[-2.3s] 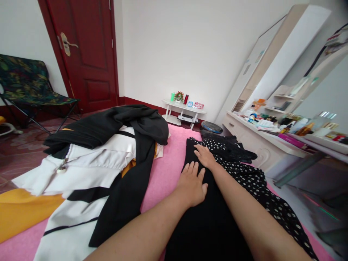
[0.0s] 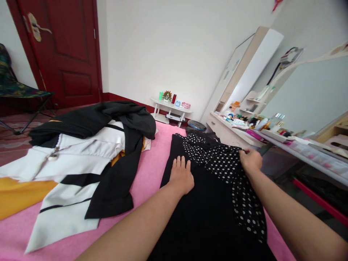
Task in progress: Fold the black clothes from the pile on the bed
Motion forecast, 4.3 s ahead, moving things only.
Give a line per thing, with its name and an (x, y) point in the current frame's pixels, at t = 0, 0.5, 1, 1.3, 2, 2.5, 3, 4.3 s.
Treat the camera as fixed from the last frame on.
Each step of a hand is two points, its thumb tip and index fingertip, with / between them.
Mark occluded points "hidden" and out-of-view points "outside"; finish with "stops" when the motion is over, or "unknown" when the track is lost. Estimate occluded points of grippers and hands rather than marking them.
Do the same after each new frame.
black dress with polka-dot sleeves: (209, 199) (206, 205) (199, 230) (199, 224) (197, 222) (198, 205) (196, 204) (212, 216)
left hand: (192, 174)/(189, 161) (189, 168)/(188, 157) (177, 155)/(178, 151) (177, 157)/(179, 152) (179, 163)/(184, 158) (190, 152)/(187, 147) (185, 149)/(188, 143) outside
right hand: (239, 152)/(241, 153) (236, 125)/(236, 122) (221, 258)/(204, 218) (224, 245)/(210, 228) (197, 174)/(200, 175) (200, 163)/(201, 169) (205, 161)/(207, 166) (200, 173)/(197, 171)

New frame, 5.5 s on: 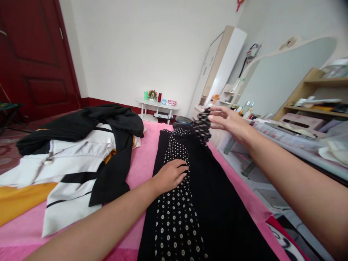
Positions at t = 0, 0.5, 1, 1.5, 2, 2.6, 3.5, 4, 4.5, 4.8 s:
black dress with polka-dot sleeves: (193, 192) (189, 193) (190, 196) (196, 191) (182, 178) (179, 176) (173, 183) stops
left hand: (186, 174)/(190, 170) (174, 166)/(179, 166) (166, 159)/(170, 148) (170, 131)/(171, 130) (157, 127)/(160, 127) (187, 162)/(187, 153) (168, 158)/(172, 156) (147, 157)/(141, 154) (154, 150)/(149, 148) (145, 132)/(144, 134)
right hand: (214, 117)/(213, 110) (216, 207)/(210, 200) (246, 231)/(247, 221) (250, 203)/(261, 210) (196, 221)/(191, 230) (181, 143)/(182, 139) (180, 152)/(185, 148) stops

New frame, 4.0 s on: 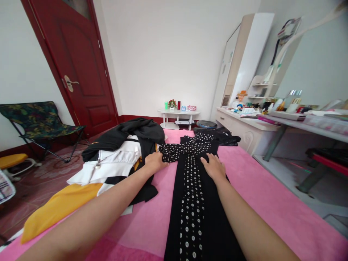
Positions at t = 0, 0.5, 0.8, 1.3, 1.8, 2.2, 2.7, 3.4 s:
black dress with polka-dot sleeves: (196, 192) (196, 193) (195, 193) (195, 192) (206, 192) (203, 196) (206, 187) (205, 184)
left hand: (169, 164)/(163, 161) (175, 157)/(170, 155) (164, 140)/(164, 141) (153, 135)/(156, 132) (207, 253)/(197, 255) (196, 163)/(201, 159) (195, 158)/(198, 154) (189, 156)/(194, 154)
right hand: (203, 158)/(208, 154) (203, 158)/(208, 154) (203, 158)/(208, 154) (204, 158)/(208, 154) (217, 152)/(211, 160) (213, 157)/(212, 161) (212, 145)/(213, 152) (208, 151)/(208, 149)

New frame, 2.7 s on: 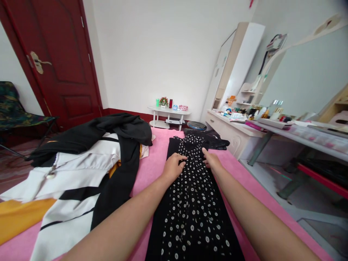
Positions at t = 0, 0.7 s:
left hand: (184, 163)/(187, 159) (177, 161)/(183, 158)

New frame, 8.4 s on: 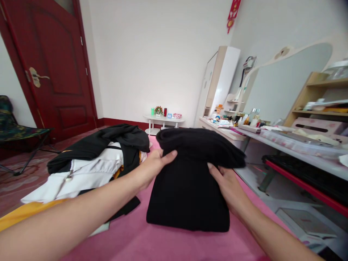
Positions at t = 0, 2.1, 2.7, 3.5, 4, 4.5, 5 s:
black dress with polka-dot sleeves: (191, 174) (181, 163) (180, 169) (183, 164) stops
left hand: (178, 151)/(181, 155) (165, 163)/(170, 161) (158, 168)/(165, 170) (180, 158)/(180, 152) (162, 150)/(161, 151) (182, 149)/(180, 143) (178, 150)/(172, 147)
right hand: (210, 167)/(203, 164) (194, 167)/(192, 162) (201, 162)/(198, 161) (174, 177)/(170, 171) (174, 177)/(170, 171) (174, 176)/(170, 170) (174, 173)/(171, 171)

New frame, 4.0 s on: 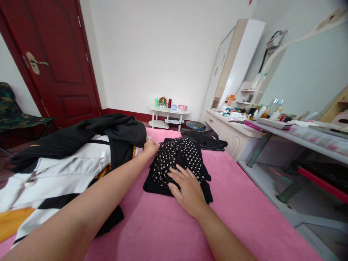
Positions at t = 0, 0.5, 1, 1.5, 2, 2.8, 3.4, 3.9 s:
black dress with polka-dot sleeves: (181, 165) (183, 165) (182, 164) (182, 171) (183, 171) (183, 172) (182, 171) (178, 171)
left hand: (160, 147)/(159, 148) (185, 147)/(182, 139) (179, 148)/(173, 143) (184, 154)/(175, 144) (183, 152)/(173, 143) (179, 148)/(176, 142) (178, 147)/(172, 143) (176, 155)/(171, 147)
right hand: (171, 184)/(166, 175) (171, 184)/(167, 174) (171, 179)/(168, 175) (193, 149)/(194, 151) (207, 151)/(207, 154) (191, 143)/(193, 146) (189, 151)/(193, 143) (183, 163)/(188, 154)

